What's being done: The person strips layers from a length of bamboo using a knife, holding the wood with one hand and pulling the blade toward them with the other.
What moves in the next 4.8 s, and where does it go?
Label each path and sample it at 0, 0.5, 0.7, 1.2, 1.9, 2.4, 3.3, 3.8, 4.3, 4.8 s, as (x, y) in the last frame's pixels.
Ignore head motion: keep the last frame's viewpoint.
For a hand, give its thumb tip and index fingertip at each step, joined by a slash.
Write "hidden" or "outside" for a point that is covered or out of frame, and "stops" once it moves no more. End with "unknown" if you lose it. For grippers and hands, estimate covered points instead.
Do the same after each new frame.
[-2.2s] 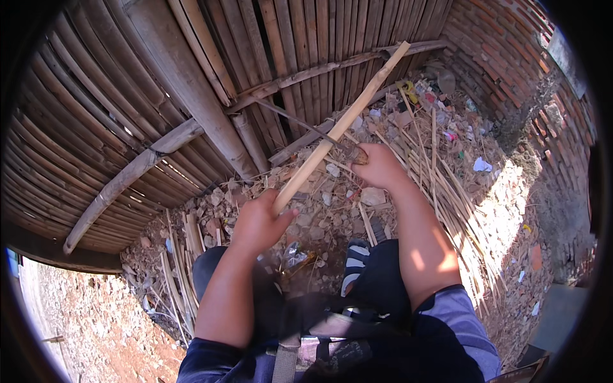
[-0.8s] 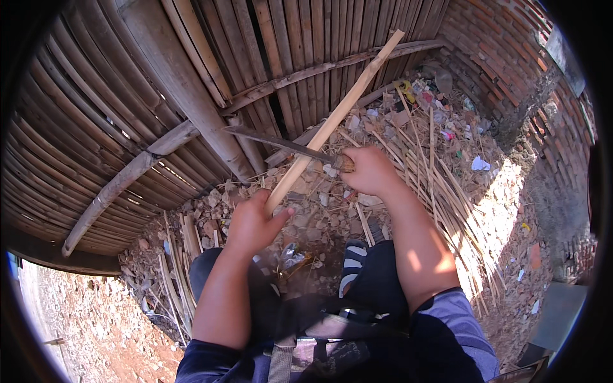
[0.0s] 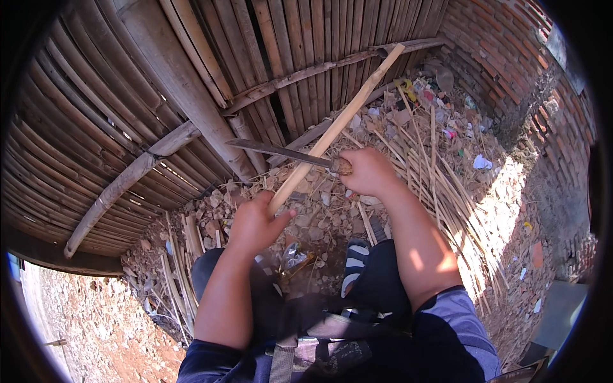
machete with wooden handle: (291, 154) (307, 128) (296, 143) (296, 140) (290, 158) (293, 138) (308, 126) (278, 160) (304, 120) (296, 132)
right hand: (343, 177)/(345, 166) (351, 165)/(356, 156) (346, 172)/(347, 159) (345, 172)/(347, 159) (346, 177)/(346, 163) (343, 171)/(346, 153) (348, 169)/(348, 156) (334, 179)/(335, 166) (345, 162)/(350, 153) (344, 168)/(346, 154)

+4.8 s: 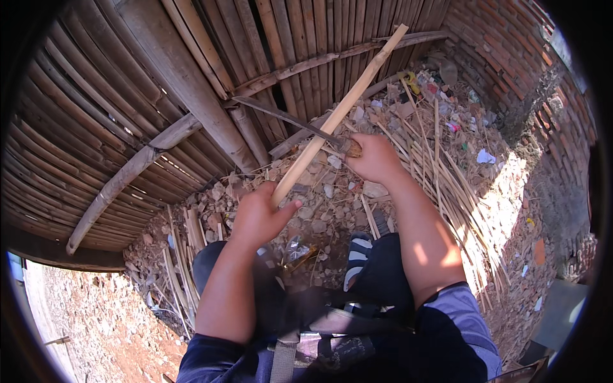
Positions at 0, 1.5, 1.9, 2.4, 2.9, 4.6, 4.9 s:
pale bamboo strip: (338, 115) (339, 119) (340, 117) (339, 101) (347, 109) (342, 115) (345, 107)
machete with wooden handle: (299, 124) (305, 119) (309, 113) (321, 94) (336, 85) (339, 86) (281, 147)
right hand: (347, 160)/(350, 146) (349, 158)/(353, 147) (352, 155)/(355, 145) (360, 147)/(367, 134) (366, 142)/(371, 129) (361, 146)/(363, 138) (341, 172)/(339, 158)

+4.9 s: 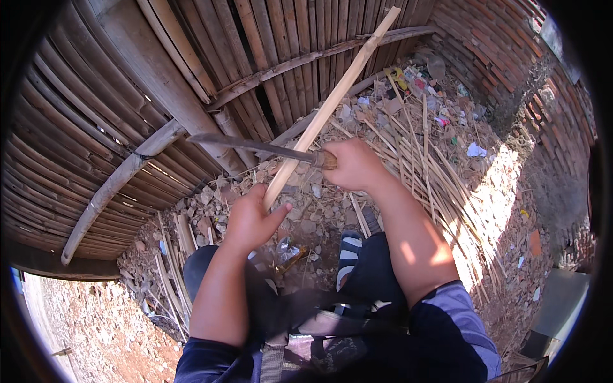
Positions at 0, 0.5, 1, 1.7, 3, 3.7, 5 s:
pale bamboo strip: (329, 106) (340, 115) (337, 113) (331, 110) (328, 115) stops
machete with wooden handle: (267, 148) (317, 91) (333, 84) (288, 124) (278, 138) (286, 126) (276, 137)
right hand: (328, 172)/(325, 158) (350, 144)/(355, 133) (357, 137)/(360, 129) (338, 155)/(342, 142) (333, 162)/(336, 149) (338, 158)/(338, 142) (328, 168)/(330, 158)

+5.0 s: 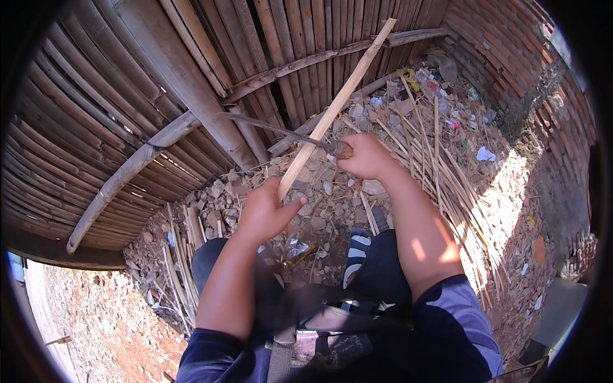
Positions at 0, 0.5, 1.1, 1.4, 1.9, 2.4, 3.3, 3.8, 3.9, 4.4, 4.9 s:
pale bamboo strip: (335, 108) (335, 115) (331, 113) (332, 110) (330, 99) (328, 109) (319, 94) (326, 105) (328, 111) (329, 116) (322, 99)
machete with wooden handle: (286, 133) (313, 97) (269, 163) (295, 106) (263, 159) (283, 132) (258, 152) (278, 134) (291, 123) (289, 135) (271, 147)
left hand: (303, 201)/(281, 192) (302, 206)/(281, 198) (298, 206)/(280, 199) (299, 207)/(280, 201) (295, 202)/(278, 194) (300, 201)/(283, 193) (297, 200)/(282, 191) (294, 202)/(281, 194) (294, 204)/(282, 196) (289, 208)/(279, 198) (286, 203)/(279, 194)
right hand: (337, 165)/(339, 155) (349, 146)/(351, 134) (332, 174)/(332, 161) (340, 151)/(344, 143) (329, 174)/(328, 162) (334, 162)/(336, 153) (325, 168)/(325, 155) (335, 157)/(337, 147) (340, 156)/(344, 149) (343, 161)/(344, 150) (335, 167)/(337, 155)

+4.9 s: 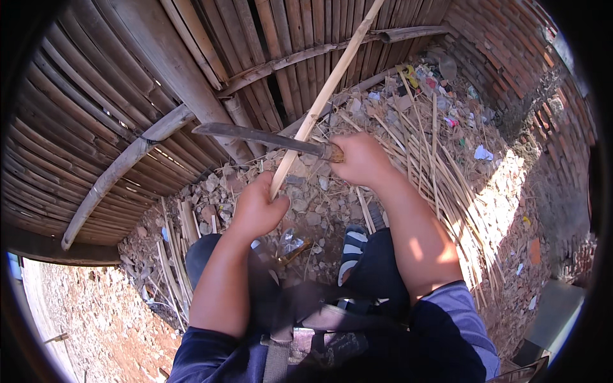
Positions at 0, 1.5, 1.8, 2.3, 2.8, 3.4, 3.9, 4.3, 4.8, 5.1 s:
pale bamboo strip: (326, 93) (341, 90) (342, 91) (347, 96) (352, 100) (354, 101) (352, 108) (323, 111) (238, 179) (247, 188)
machete with wooden handle: (271, 140) (279, 153) (305, 106) (321, 89) (345, 74) (346, 75) (352, 74) (343, 69) (233, 215) (236, 221)
left hand: (285, 197)/(278, 189) (280, 195)/(273, 186) (281, 197)/(274, 188) (280, 199)/(274, 187) (288, 197)/(277, 188) (280, 202)/(275, 190) (276, 205)/(274, 192) (233, 229)/(228, 221) (213, 303)/(204, 308) (218, 305)/(203, 309)
right hand: (336, 163)/(339, 150) (347, 152)/(346, 137) (359, 144)/(363, 128) (368, 137)/(370, 121) (376, 129)/(381, 117) (382, 128)/(385, 114) (384, 129)/(389, 117) (373, 129)/(379, 116) (299, 206)/(295, 195) (300, 211)/(294, 199)

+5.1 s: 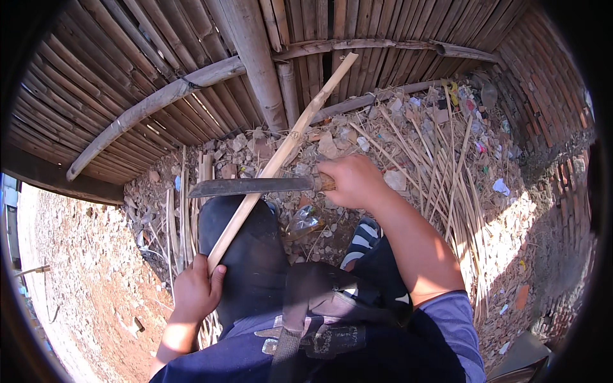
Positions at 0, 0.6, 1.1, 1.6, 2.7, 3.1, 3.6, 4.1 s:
pale bamboo strip: (282, 155) (293, 162) (289, 160) (290, 162) (292, 168) stops
machete with wooden handle: (263, 185) (267, 183) (273, 165) (299, 125) (272, 152) (271, 149) (266, 162) (274, 155)
left hand: (223, 267)/(205, 267) (219, 267)/(203, 265) (215, 266)/(207, 273) (214, 261)/(208, 268) (215, 270)/(213, 285) stops
right hand: (330, 189)/(327, 176) (327, 189)/(326, 173) (330, 186)/(331, 174) (338, 161)/(338, 150) (324, 181)/(326, 171) (328, 182)/(325, 172) (329, 183)/(327, 172) (336, 180)/(334, 168)

